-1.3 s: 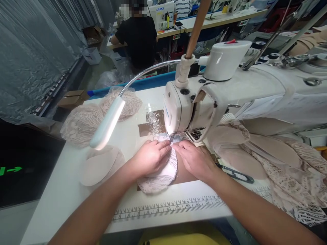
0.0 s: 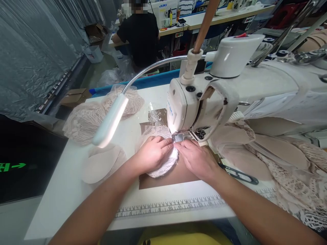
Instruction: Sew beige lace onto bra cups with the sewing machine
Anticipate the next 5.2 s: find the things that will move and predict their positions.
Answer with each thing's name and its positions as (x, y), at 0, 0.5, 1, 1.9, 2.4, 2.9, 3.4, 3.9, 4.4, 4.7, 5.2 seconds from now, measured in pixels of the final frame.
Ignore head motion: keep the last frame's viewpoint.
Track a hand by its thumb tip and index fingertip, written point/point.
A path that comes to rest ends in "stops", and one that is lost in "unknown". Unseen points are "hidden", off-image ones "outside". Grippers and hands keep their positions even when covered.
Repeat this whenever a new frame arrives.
beige bra cup with lace: (157, 152) (155, 146) (155, 143) (154, 142) (153, 141) (151, 142) (149, 140) (149, 139) (148, 139) (146, 137) (137, 136)
left hand: (168, 152)/(174, 145) (168, 150)/(174, 143) (166, 156)/(175, 149) (172, 155)/(175, 144) (173, 158)/(173, 143) (174, 161)/(172, 156) (172, 159)/(175, 150) (170, 155)/(175, 149) (170, 152)/(174, 146) (167, 147)/(170, 139) (155, 136)/(156, 128)
right hand: (184, 149)/(175, 145) (183, 149)/(174, 144) (184, 149)/(175, 144) (184, 150)/(176, 145) (184, 148)/(177, 144) (177, 149)/(176, 153) (183, 155)/(175, 155) (183, 152)/(175, 150) (184, 151)/(174, 146) stops

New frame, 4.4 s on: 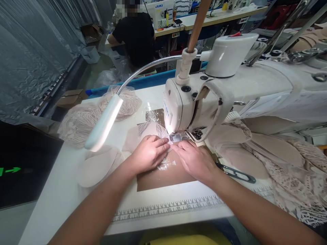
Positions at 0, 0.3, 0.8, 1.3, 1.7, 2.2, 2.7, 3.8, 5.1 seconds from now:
beige bra cup with lace: (145, 140) (143, 137) (135, 137) (132, 134) stops
beige bra cup with lace: (99, 167) (99, 167) (99, 167) (95, 175) (141, 221) (167, 170) (167, 169) (158, 164) (155, 159)
left hand: (168, 153)/(172, 146) (165, 147)/(168, 139) (152, 137)/(153, 129) (96, 160)/(88, 156) (137, 201)/(136, 189) (160, 149)/(162, 147) (173, 160)/(173, 153) (161, 156)/(170, 143) (163, 154)/(173, 147)

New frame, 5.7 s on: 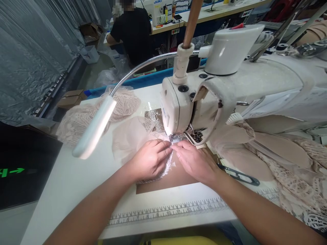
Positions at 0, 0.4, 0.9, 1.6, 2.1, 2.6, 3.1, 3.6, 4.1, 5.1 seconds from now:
beige bra cup with lace: (153, 159) (154, 156) (154, 155) (154, 156) (153, 156) (154, 157) (156, 160) (155, 153) (153, 149) (153, 145)
left hand: (166, 160)/(175, 149) (151, 144)/(146, 140) (158, 152)/(158, 147) (151, 154)/(147, 152) (162, 158)/(171, 153) (160, 157)/(172, 148) (163, 156)/(172, 145) (162, 151)/(170, 142) (165, 156)/(169, 144) (168, 157)/(171, 142)
right hand: (181, 151)/(172, 148) (177, 157)/(172, 158) (173, 167)/(169, 164) (173, 166)/(170, 163) (178, 160)/(172, 161) (181, 152)/(174, 153) (180, 149)/(172, 146) (180, 150)/(171, 148) (181, 150)/(171, 148) (183, 151)/(173, 148)

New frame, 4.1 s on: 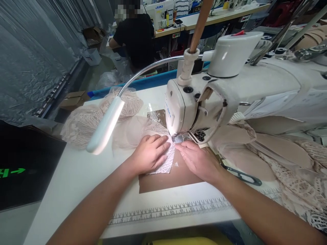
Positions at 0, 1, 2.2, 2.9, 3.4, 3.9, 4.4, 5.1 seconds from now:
beige bra cup with lace: (156, 149) (156, 145) (155, 142) (155, 141) (155, 141) (155, 140) (154, 138) (151, 136)
left hand: (168, 156)/(171, 144) (171, 157)/(174, 142) (167, 154)/(164, 162) (169, 166)/(174, 162) (169, 156)/(173, 152) (170, 155)/(174, 145) (167, 152)/(174, 146) (166, 148)/(171, 140)
right hand: (183, 150)/(174, 148) (185, 151)/(176, 148) (179, 165)/(172, 162) (183, 165)/(175, 165) (184, 163)/(179, 165) (184, 162)/(178, 163) (186, 152)/(176, 147) (186, 150)/(176, 146)

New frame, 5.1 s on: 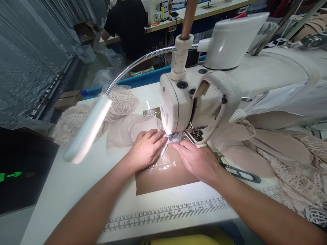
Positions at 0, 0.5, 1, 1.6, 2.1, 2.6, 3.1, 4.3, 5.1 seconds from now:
beige bra cup with lace: (147, 135) (154, 151) (148, 157) (149, 161) (156, 158) (156, 155) (154, 148) (143, 137) (162, 193)
black thread snips: (241, 174) (241, 174) (241, 174) (241, 174) (241, 174) (241, 174) (241, 174) (241, 174) (221, 162)
left hand: (163, 148)/(168, 139) (156, 176)/(162, 167) (159, 148)/(154, 158) (160, 166)/(159, 164) (169, 167)/(171, 152) (168, 163)/(171, 148) (163, 156)/(170, 145) (159, 147)/(160, 136) (171, 225)/(181, 216)
right hand: (184, 149)/(173, 145) (180, 152)/(171, 149) (176, 159)/(172, 149) (178, 175)/(174, 174) (186, 174)/(179, 170) (185, 171)/(179, 169) (181, 165)/(174, 161) (182, 157)/(172, 147) (227, 169)/(214, 162)

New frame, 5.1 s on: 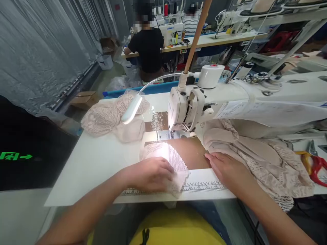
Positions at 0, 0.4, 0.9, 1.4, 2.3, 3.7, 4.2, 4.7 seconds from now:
beige bra cup with lace: (163, 167) (164, 168) (161, 169) (162, 169) (163, 172) (164, 158) (160, 153) (159, 151)
black thread snips: (210, 156) (203, 156) (176, 145) (173, 149) (171, 150) (178, 149) stops
left hand: (167, 186)/(175, 182) (164, 151)/(165, 136) (166, 152)/(169, 150) (167, 150)/(170, 149) (169, 154)/(168, 158) (171, 149)/(172, 141) (168, 145)/(171, 136) (165, 144)/(173, 139)
right hand: (214, 161)/(205, 157) (206, 159)/(199, 153) (175, 146)/(168, 143) (173, 150)/(169, 148) (171, 151)/(168, 152) (180, 151)/(173, 144) stops

